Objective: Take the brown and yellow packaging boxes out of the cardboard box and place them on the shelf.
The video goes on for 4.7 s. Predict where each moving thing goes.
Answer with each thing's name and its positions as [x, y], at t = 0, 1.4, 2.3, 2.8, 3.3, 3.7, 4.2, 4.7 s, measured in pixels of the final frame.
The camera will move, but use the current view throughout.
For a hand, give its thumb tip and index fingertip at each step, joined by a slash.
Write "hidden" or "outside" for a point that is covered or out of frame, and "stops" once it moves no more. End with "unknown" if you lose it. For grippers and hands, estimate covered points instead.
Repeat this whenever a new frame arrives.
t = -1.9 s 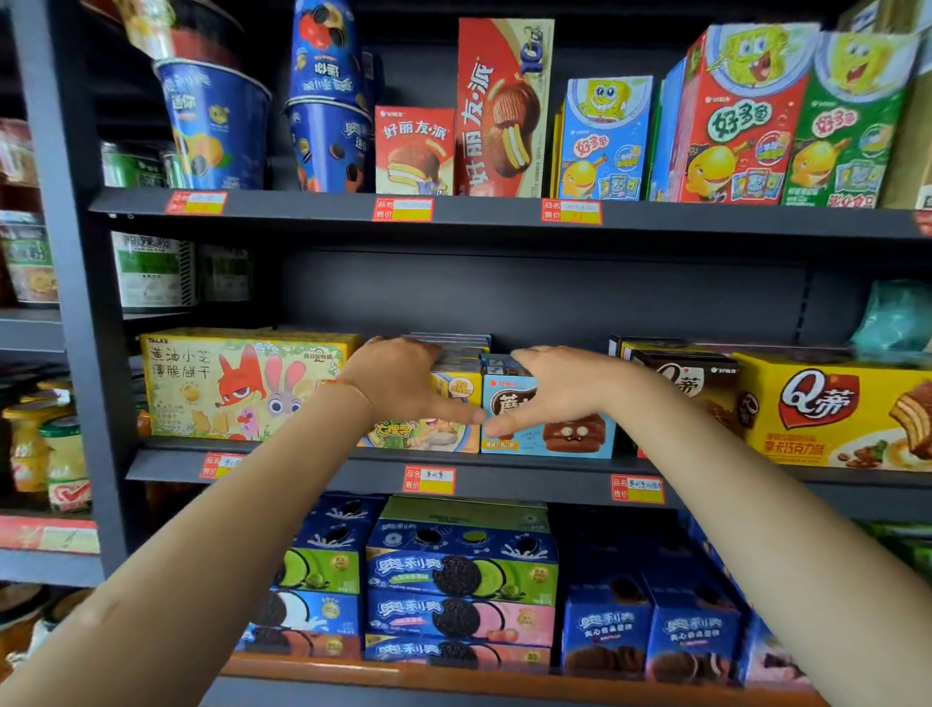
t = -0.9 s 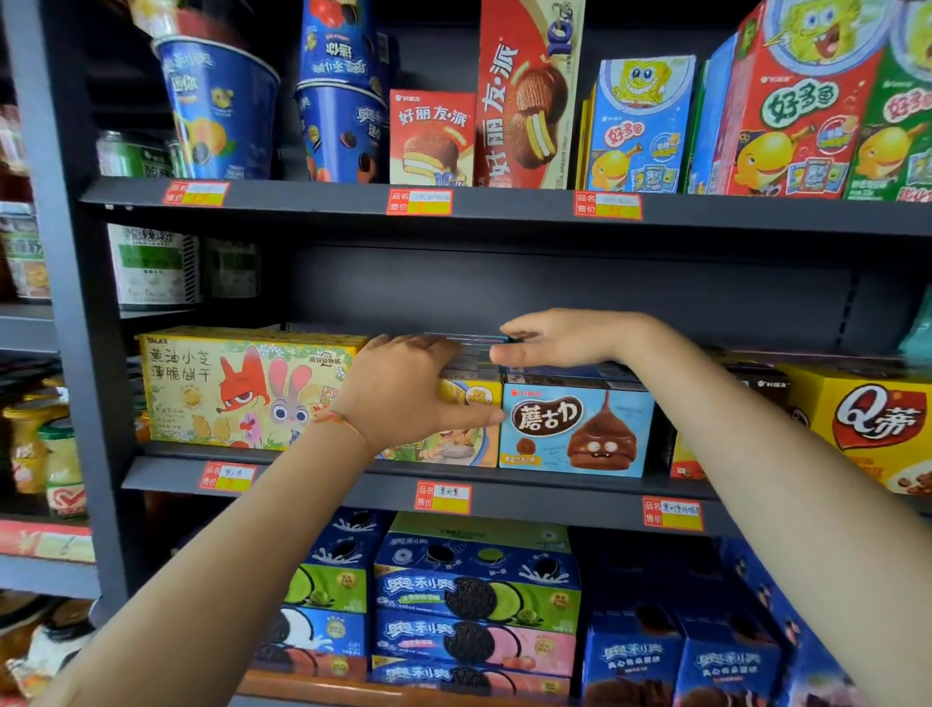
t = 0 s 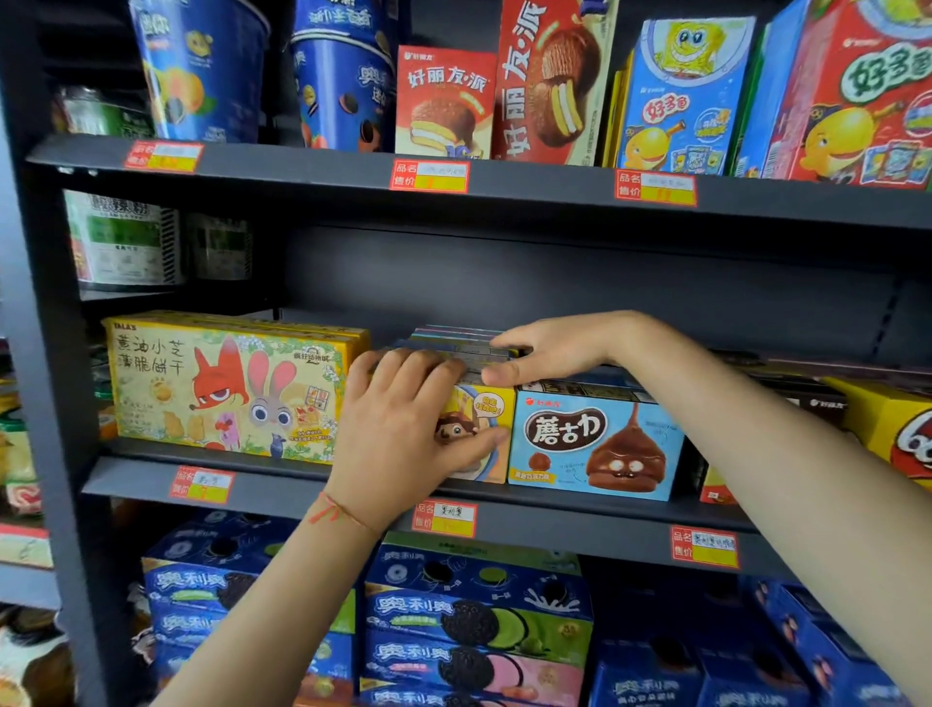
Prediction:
left hand: [502, 417]/[451, 371] [498, 420]/[443, 375] [495, 419]/[443, 375] [482, 404]/[441, 377] [479, 404]/[442, 378] [478, 405]/[442, 376] [479, 405]/[443, 376] [501, 410]/[470, 373]
right hand: [482, 371]/[490, 359] [473, 358]/[494, 348] [466, 354]/[474, 335] unknown

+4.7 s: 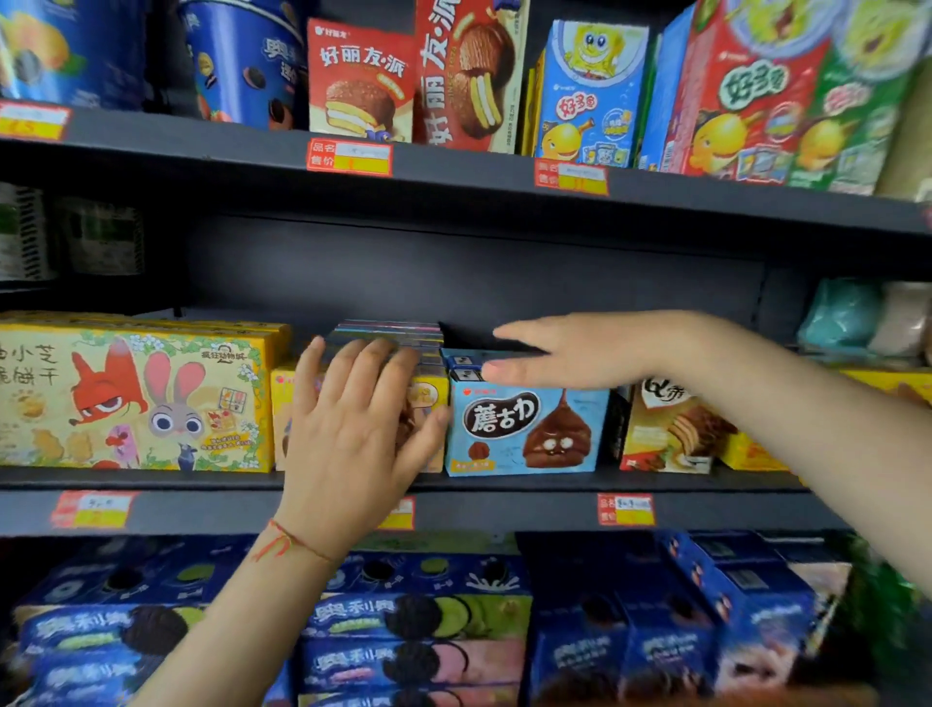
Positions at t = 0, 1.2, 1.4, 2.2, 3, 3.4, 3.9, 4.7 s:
left hand: [435, 398]/[401, 364] [476, 422]/[403, 366] [468, 422]/[405, 370] [580, 428]/[523, 357] [643, 450]/[554, 373] [627, 436]/[567, 362] [662, 446]/[591, 332] [666, 441]/[588, 361]
right hand: [482, 367]/[487, 335] [497, 408]/[508, 370] [499, 397]/[497, 359] [645, 410]/[633, 303] [636, 419]/[615, 366] [624, 409]/[608, 364] [652, 310]/[619, 305] [603, 289]/[586, 352]

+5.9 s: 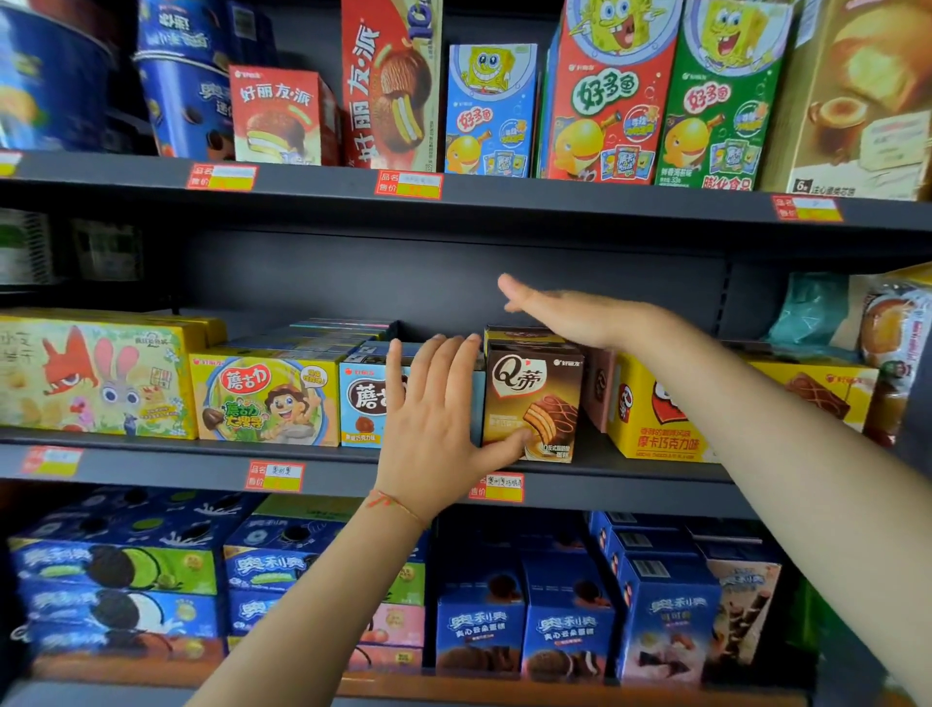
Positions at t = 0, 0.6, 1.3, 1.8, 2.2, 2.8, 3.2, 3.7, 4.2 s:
large yellow Q cake box: [743, 413] [743, 413] [738, 407] [719, 408] [704, 415] [698, 418] stops
left hand: [528, 419]/[469, 344] [446, 396]/[426, 371] [569, 406]/[554, 341] [605, 423]/[580, 363] [619, 419]/[583, 356] [603, 421]/[583, 361] [667, 417]/[643, 357] [678, 430]/[662, 370] [680, 432]/[659, 369]
right hand: [495, 276]/[497, 308] [518, 426]/[499, 329] [677, 427]/[657, 351] [698, 398]/[682, 358] [675, 400]/[675, 376] [665, 397]/[668, 377] [653, 321]/[653, 350] [640, 314]/[648, 378] [622, 313]/[615, 360]

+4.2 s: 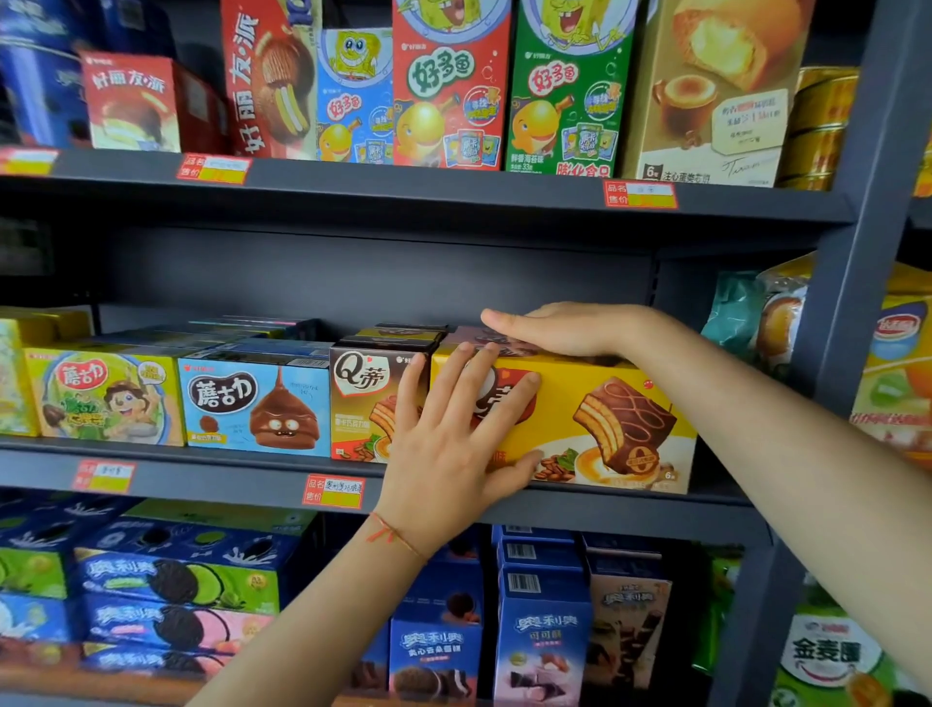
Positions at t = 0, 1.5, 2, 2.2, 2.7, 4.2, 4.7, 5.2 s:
beige Oreo wafer roll box: [628, 630] [628, 630] [619, 632] [622, 639] [627, 654] stops
left hand: [534, 437]/[516, 369] [578, 648]/[554, 512] [571, 656]/[556, 531] [570, 655]/[553, 530] [572, 658]/[555, 529] [576, 642]/[555, 532] [555, 643]/[512, 515] [560, 645]/[502, 526]
right hand: [475, 308]/[496, 359] [594, 638]/[609, 513] [634, 590]/[613, 542] [613, 621]/[602, 543] [606, 643]/[592, 552] [581, 670]/[590, 546] [573, 664]/[571, 520] [547, 648]/[554, 522]

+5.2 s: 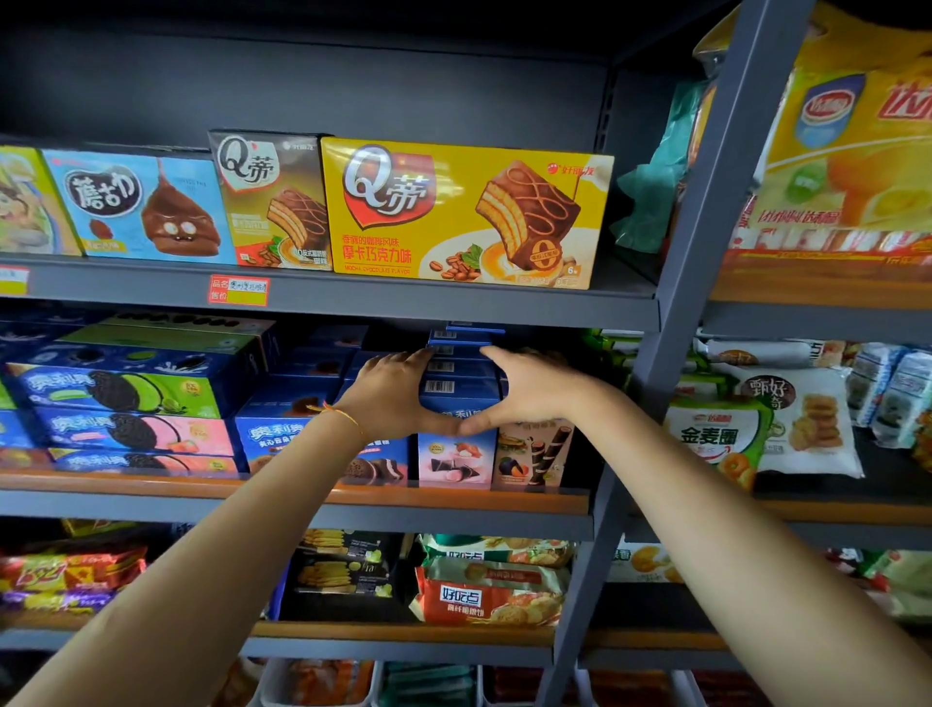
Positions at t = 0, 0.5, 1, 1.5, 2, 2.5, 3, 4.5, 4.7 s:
left hand: [468, 427]/[434, 348] [459, 430]/[430, 328] [463, 419]/[444, 336] [463, 409]/[434, 329] [464, 408]/[444, 335] [467, 409]/[443, 340] [436, 418]/[418, 328] [337, 462]/[339, 368] [329, 464]/[332, 366]
right hand: [459, 433]/[483, 344] [453, 390]/[487, 328] [451, 356]/[482, 331] [447, 350]/[480, 324] [433, 333]/[478, 326] [423, 336]/[466, 328] [431, 338]/[457, 305] [356, 466]/[376, 362] [347, 459]/[381, 369]

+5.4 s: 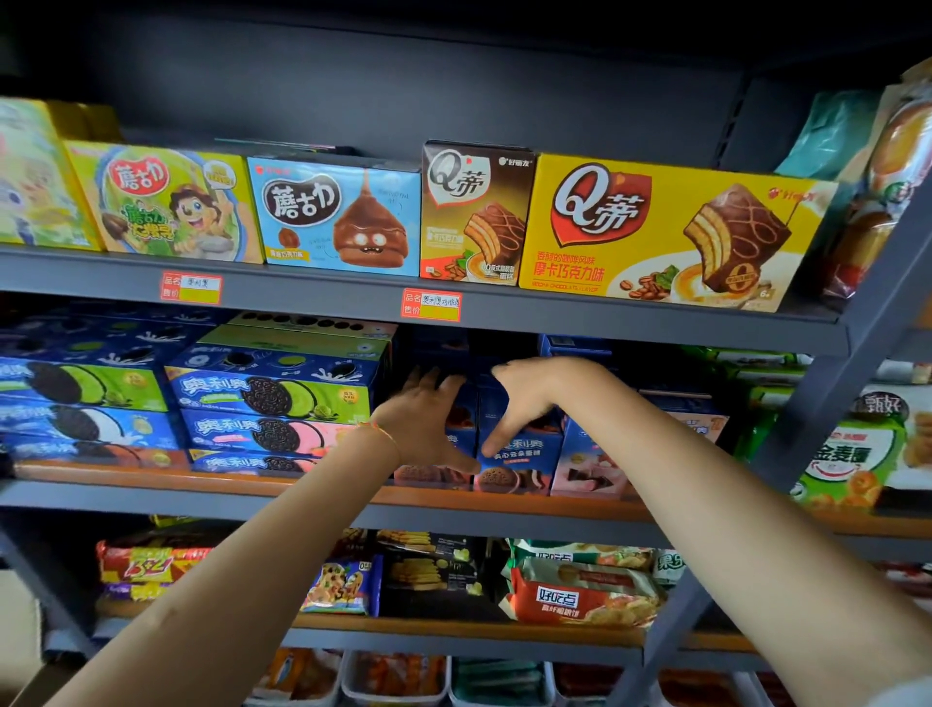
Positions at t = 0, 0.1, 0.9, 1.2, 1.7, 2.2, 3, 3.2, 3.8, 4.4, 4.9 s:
left hand: [478, 468]/[460, 375] [474, 467]/[458, 372] [464, 454]/[446, 372] [442, 466]/[437, 423] [447, 467]/[439, 427] [448, 470]/[436, 429] [420, 479]/[419, 431] [420, 490]/[418, 435] [462, 468]/[448, 401] [253, 406]/[234, 365] [203, 421]/[190, 360]
right hand: [482, 454]/[500, 377] [485, 455]/[503, 380] [447, 370]/[477, 338] [417, 363]/[445, 338] [402, 362]/[435, 337] [399, 365]/[437, 342] [407, 384]/[427, 355] [409, 386]/[427, 360] [473, 455]/[485, 390] [382, 416]/[384, 358] [292, 398]/[298, 350]

